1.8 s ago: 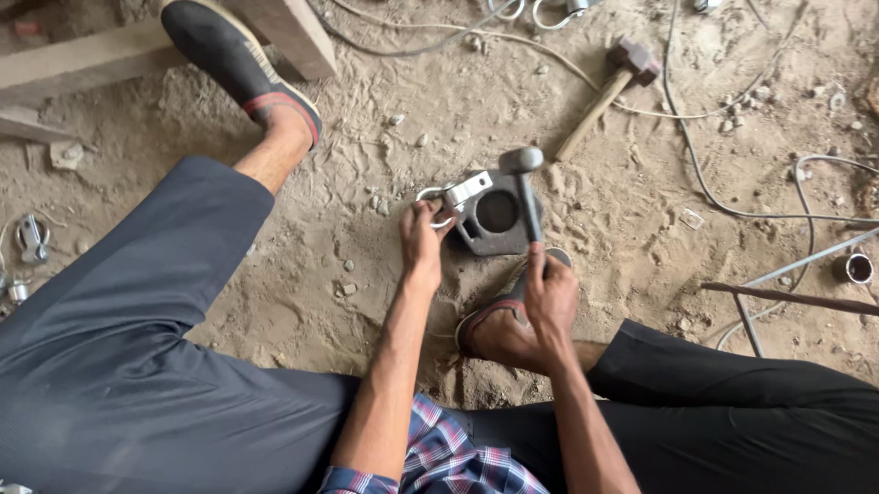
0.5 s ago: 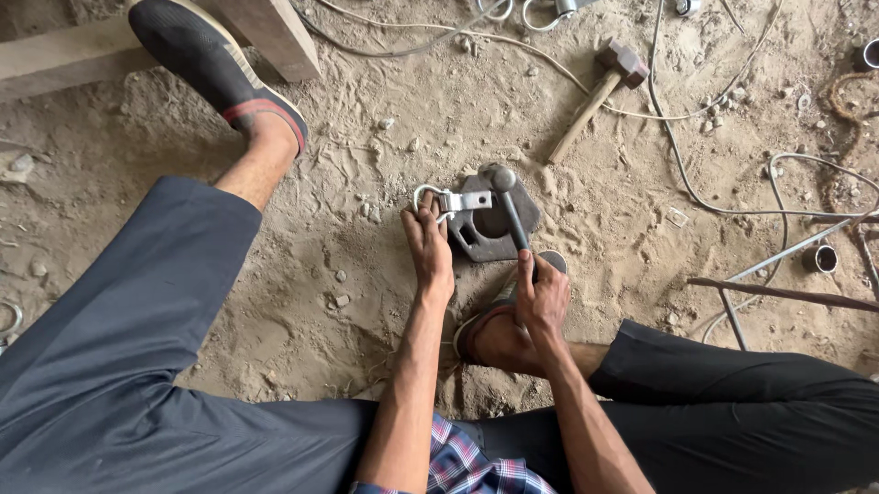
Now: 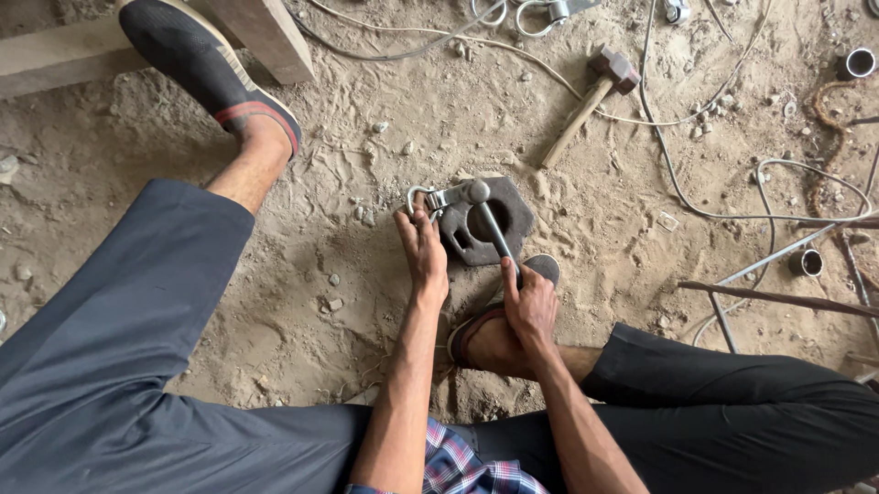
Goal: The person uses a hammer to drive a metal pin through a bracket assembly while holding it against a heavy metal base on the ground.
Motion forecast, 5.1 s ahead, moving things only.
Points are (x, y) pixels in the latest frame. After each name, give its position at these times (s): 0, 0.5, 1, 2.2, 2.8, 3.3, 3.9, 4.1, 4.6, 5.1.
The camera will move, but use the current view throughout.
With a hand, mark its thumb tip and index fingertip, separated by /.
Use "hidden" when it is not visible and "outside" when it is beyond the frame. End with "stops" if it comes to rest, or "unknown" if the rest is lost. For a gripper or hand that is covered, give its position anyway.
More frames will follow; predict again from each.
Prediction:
ball-peen hammer with metal handle: (496, 235) (502, 232) (509, 228) (496, 242) (485, 244) (483, 254) (519, 259) (538, 260) (547, 253) (532, 240)
silver bracket with ring: (438, 199) (436, 202) (439, 208) (453, 173) (452, 182) (430, 189) (445, 196) (459, 215) (483, 231) (474, 219)
left hand: (416, 215)/(394, 206) (418, 212)/(417, 198) (422, 219)/(423, 212) (418, 194)/(429, 186) (429, 198)/(425, 195) (433, 199)/(405, 199) (444, 202)/(427, 207) (460, 218)/(435, 221) (473, 241)/(441, 213) (474, 235)/(448, 211)
right hand: (508, 262)/(510, 277) (513, 263)/(514, 293) (517, 262)/(515, 284) (492, 291)/(504, 261) (482, 296)/(501, 259) (472, 293)/(509, 250) (505, 295)/(530, 261) (524, 291)/(551, 256) (530, 285)/(556, 252) (520, 279)/(541, 242)

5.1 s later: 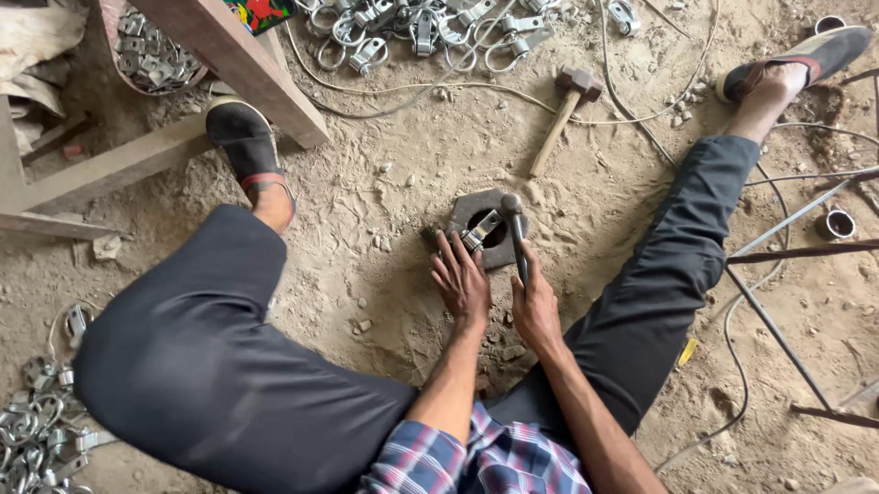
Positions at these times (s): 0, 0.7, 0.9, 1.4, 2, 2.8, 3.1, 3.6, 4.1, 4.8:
silver bracket with ring: (474, 237) (465, 220) (479, 225) stops
left hand: (476, 251)/(451, 234) (468, 232)/(447, 215) (483, 244)/(458, 219) (515, 269)/(454, 221) stops

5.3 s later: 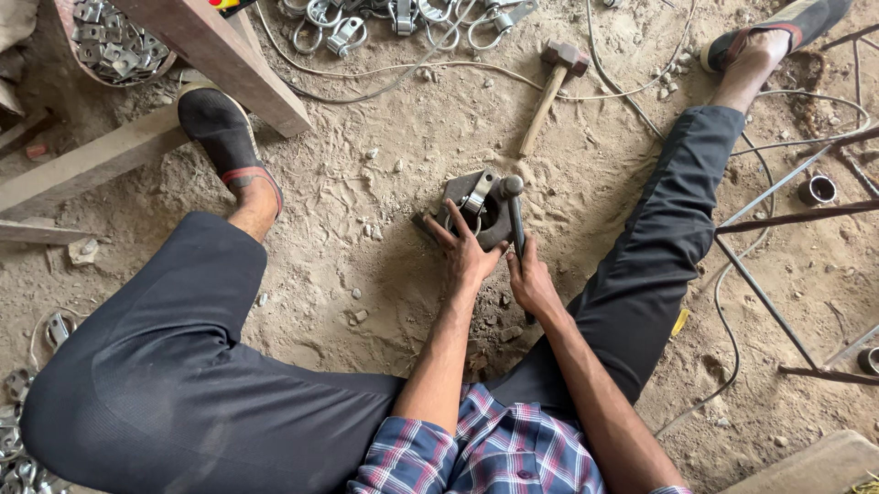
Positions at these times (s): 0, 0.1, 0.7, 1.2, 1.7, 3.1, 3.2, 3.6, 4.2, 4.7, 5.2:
ball-peen hammer with metal handle: (516, 226) (517, 226) (517, 227) (519, 226) (521, 222) (523, 227) (522, 230) (522, 235) (515, 228) (517, 216) (502, 210)
left hand: (507, 244)/(441, 202) (507, 245)/(442, 202) (506, 246)/(442, 202) (510, 245)/(445, 201) (491, 223)/(447, 197) (516, 246)/(454, 194) (505, 254)/(453, 197) (511, 260)/(457, 204) (468, 231)/(449, 199) (480, 229)/(439, 204) (479, 238)/(442, 213)
right hand: (511, 254)/(518, 234) (510, 254)/(520, 234) (511, 254)/(520, 234) (512, 253)/(521, 233) (514, 250)/(524, 231) (515, 257)/(534, 235) (514, 258)/(528, 237) (514, 260)/(526, 238) (512, 251)/(519, 247) (521, 233)/(518, 246) (508, 228)/(511, 248)

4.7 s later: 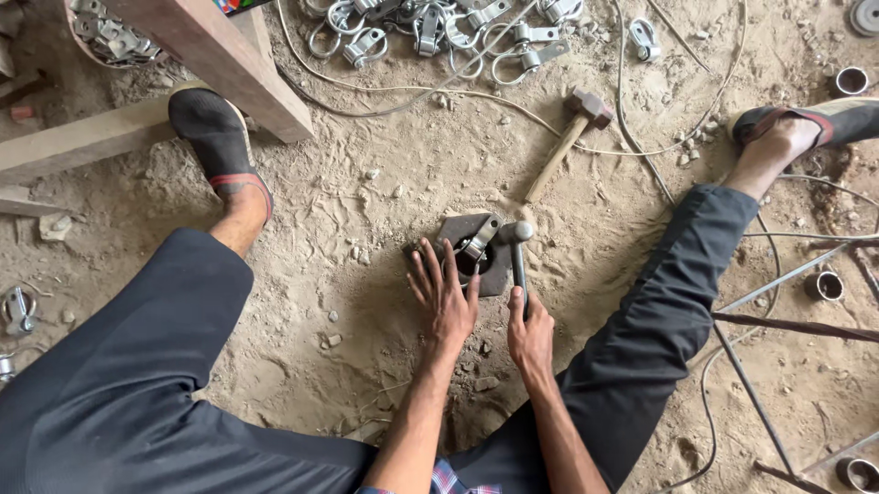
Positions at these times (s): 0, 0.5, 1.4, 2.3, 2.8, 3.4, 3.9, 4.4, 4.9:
ball-peen hammer with metal handle: (518, 269) (504, 260) stops
right hand: (519, 289)/(514, 297) (507, 282)/(506, 300) (503, 284)/(492, 295) (502, 283)/(490, 298) (501, 282)/(488, 294) (503, 282)/(488, 294) (504, 286)/(510, 289) (506, 284)/(514, 287) (505, 283)/(517, 287)

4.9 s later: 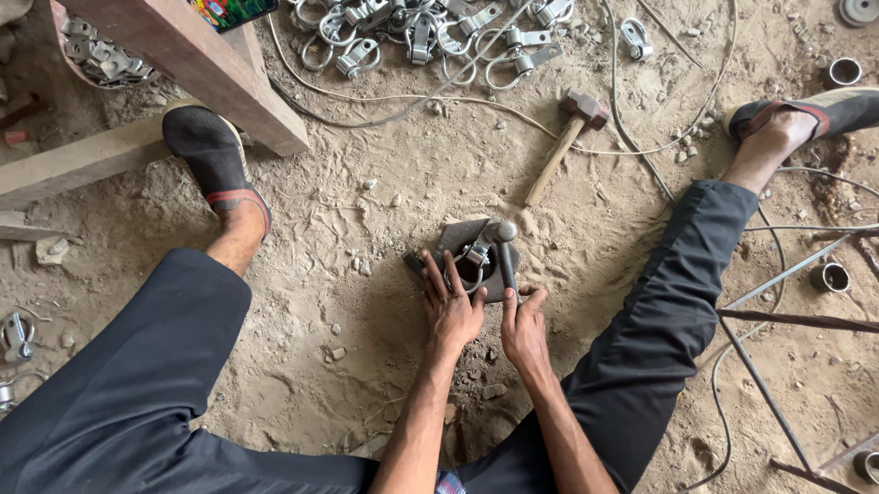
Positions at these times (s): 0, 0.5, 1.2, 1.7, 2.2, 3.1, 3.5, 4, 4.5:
right hand: (511, 290)/(523, 293) (511, 290)/(528, 292) (508, 295)/(525, 290) (506, 297)/(525, 287) (507, 298)/(525, 281) (580, 294)/(618, 294) (596, 291)/(652, 293) (512, 289)/(528, 271) (510, 283)/(520, 282)

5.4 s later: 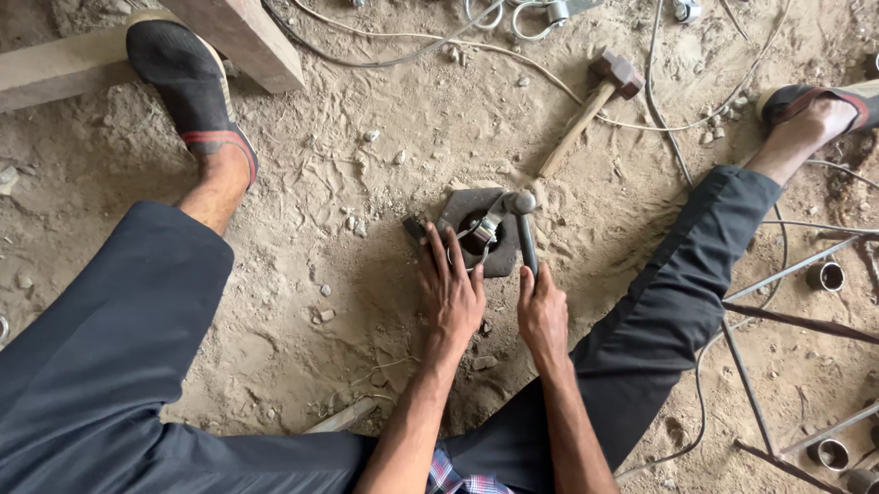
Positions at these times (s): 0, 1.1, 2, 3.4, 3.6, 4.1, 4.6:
ball-peen hammer with metal handle: (527, 243) (513, 238) (516, 240) (519, 244) (517, 246) (516, 243) (552, 245)
left hand: (480, 260)/(443, 225) (634, 337)/(660, 315) (504, 258)/(489, 284) (457, 271)/(468, 269) (450, 265)/(461, 266) (485, 284)/(458, 236) (499, 290)/(455, 239)
right hand: (531, 271)/(530, 279) (520, 265)/(524, 275) (516, 272)/(521, 273) (518, 275)/(523, 276) (516, 276)/(521, 280) (516, 276)/(516, 279) (551, 279)/(536, 292)

